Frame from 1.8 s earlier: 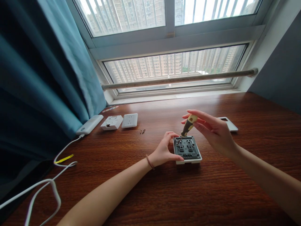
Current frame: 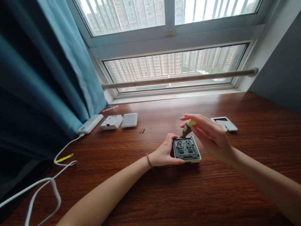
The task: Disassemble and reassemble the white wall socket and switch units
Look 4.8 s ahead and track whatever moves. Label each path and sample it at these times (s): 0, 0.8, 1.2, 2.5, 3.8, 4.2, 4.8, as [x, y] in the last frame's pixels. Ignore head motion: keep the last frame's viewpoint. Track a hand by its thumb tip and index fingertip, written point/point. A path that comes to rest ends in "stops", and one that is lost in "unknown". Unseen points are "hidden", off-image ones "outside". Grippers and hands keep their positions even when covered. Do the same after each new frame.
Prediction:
right hand: [194, 129]/[185, 117] [190, 132]/[190, 122] [196, 125]/[187, 111] [196, 126]/[189, 115] [195, 125]/[187, 115] [191, 130]/[193, 127] [194, 127]/[187, 122]

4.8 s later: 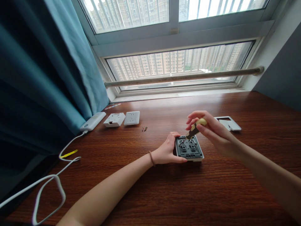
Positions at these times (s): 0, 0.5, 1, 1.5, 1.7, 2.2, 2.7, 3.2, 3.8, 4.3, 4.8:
right hand: [199, 126]/[191, 120] [200, 126]/[192, 106] [200, 132]/[188, 120] [201, 122]/[191, 110] [198, 124]/[195, 115] [202, 120]/[190, 112] [198, 125]/[198, 120] [200, 123]/[191, 109] [193, 133]/[188, 122] [199, 128]/[189, 112] [191, 134]/[195, 127]

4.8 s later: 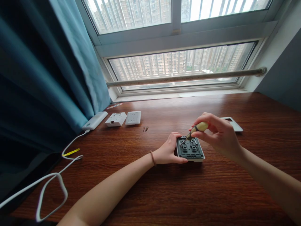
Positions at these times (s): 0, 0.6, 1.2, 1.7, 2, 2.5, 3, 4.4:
yellow and grey screwdriver: [194, 132] [197, 128] [196, 131] [195, 133] [196, 131] [199, 129] [236, 139] [242, 139]
left hand: [187, 164]/[185, 136] [187, 164]/[185, 137] [188, 164]/[186, 135] [187, 164]/[185, 134] [188, 164]/[186, 136] [187, 165]/[184, 138] [151, 123]/[150, 124] [197, 141]/[197, 141]
right hand: [192, 134]/[196, 127] [198, 121]/[199, 118] [198, 134]/[192, 127] [193, 140]/[191, 135] [191, 136]/[192, 132] [205, 120]/[206, 119] [234, 117]/[231, 127] [235, 116]/[236, 124]

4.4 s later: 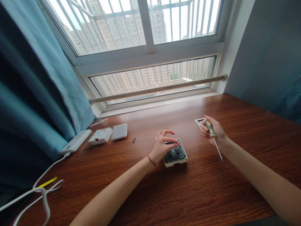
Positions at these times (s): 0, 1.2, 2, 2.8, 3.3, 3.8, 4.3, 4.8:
yellow and grey screwdriver: [212, 135] [211, 136] [198, 128] [197, 130] [178, 129] [180, 129] [179, 131] [180, 133]
left hand: [178, 144]/[179, 144] [179, 146]/[179, 146] [180, 148]/[180, 147] [180, 148]/[180, 148] [180, 148]/[180, 148] [182, 150]/[179, 144] [182, 165]/[179, 140] [182, 164]/[179, 140]
right hand: [204, 117]/[206, 124] [202, 118]/[204, 125] [209, 116]/[204, 120] [204, 122]/[200, 121] [179, 126]/[175, 120] [177, 127]/[178, 120] [184, 128]/[178, 121] [178, 132]/[183, 127]

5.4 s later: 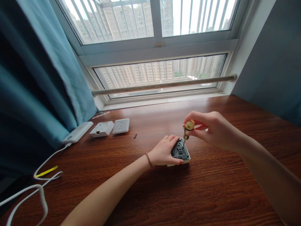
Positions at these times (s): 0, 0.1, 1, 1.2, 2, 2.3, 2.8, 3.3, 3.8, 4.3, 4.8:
right hand: [188, 132]/[187, 128] [186, 132]/[190, 127] [191, 124]/[179, 120] [186, 121]/[189, 118] [188, 125]/[183, 120] [182, 126]/[179, 123] [193, 127]/[179, 118] [184, 124]/[178, 114] [191, 127]/[181, 116] [186, 120]/[180, 112] [188, 118]/[192, 120]

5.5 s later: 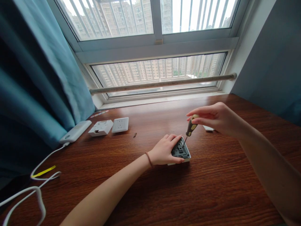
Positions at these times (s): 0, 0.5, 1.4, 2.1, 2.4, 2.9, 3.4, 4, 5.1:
right hand: [192, 122]/[186, 116] [188, 118]/[183, 116] [191, 118]/[181, 108] [186, 122]/[182, 119] [195, 121]/[183, 113] [187, 120]/[181, 114] [188, 121]/[190, 119] [192, 118]/[192, 116] [185, 123]/[192, 125]

